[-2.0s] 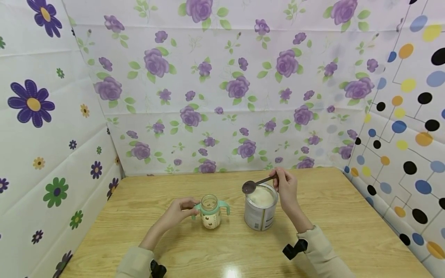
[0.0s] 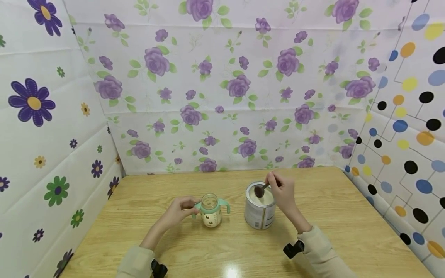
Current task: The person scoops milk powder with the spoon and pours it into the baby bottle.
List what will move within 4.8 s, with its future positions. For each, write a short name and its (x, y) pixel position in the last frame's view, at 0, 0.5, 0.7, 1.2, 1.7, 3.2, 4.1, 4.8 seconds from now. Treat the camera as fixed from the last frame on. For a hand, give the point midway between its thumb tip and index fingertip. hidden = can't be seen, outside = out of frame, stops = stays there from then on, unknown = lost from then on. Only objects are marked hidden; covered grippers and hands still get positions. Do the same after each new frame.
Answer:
dark brown spoon: (265, 187) (261, 193) (261, 194) (266, 191) (270, 189) (265, 182) (262, 180) (256, 178)
right hand: (265, 178) (260, 183) (261, 182) (272, 177) (280, 177) (275, 172) (273, 170) (267, 170)

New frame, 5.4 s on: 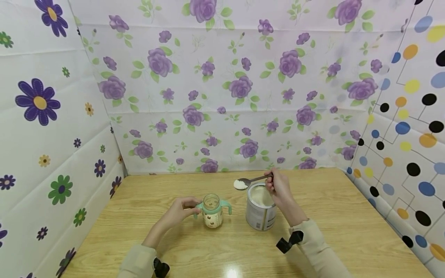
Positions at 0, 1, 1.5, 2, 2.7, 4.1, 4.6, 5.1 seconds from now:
dark brown spoon: (253, 180) (247, 180) (244, 180) (242, 182) (237, 183) (229, 186) (227, 188) (225, 189)
right hand: (264, 171) (259, 171) (257, 171) (255, 171) (250, 172) (240, 175) (237, 176) (234, 177)

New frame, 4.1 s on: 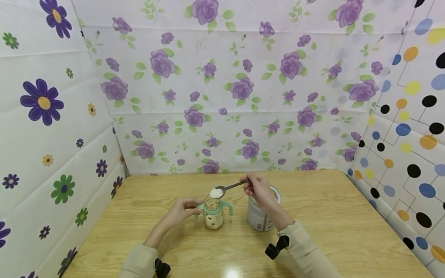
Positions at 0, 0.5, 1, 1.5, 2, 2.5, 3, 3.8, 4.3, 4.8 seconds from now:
dark brown spoon: (230, 187) (228, 188) (226, 190) (224, 192) (222, 194) (221, 197) (223, 196) (226, 190) (229, 188) (233, 185)
right hand: (241, 175) (238, 176) (235, 178) (228, 180) (223, 185) (221, 190) (226, 189) (234, 179) (239, 176) (243, 174)

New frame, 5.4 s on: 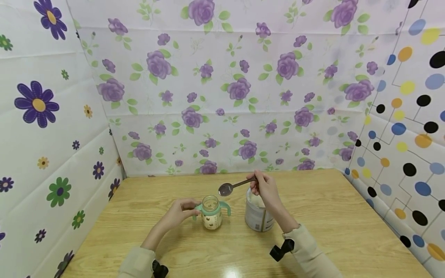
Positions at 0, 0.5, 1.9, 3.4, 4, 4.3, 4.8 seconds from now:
dark brown spoon: (237, 185) (241, 185) (253, 184) (262, 184) (265, 185) (268, 186) (270, 189)
right hand: (248, 173) (251, 173) (264, 172) (274, 173) (278, 173) stops

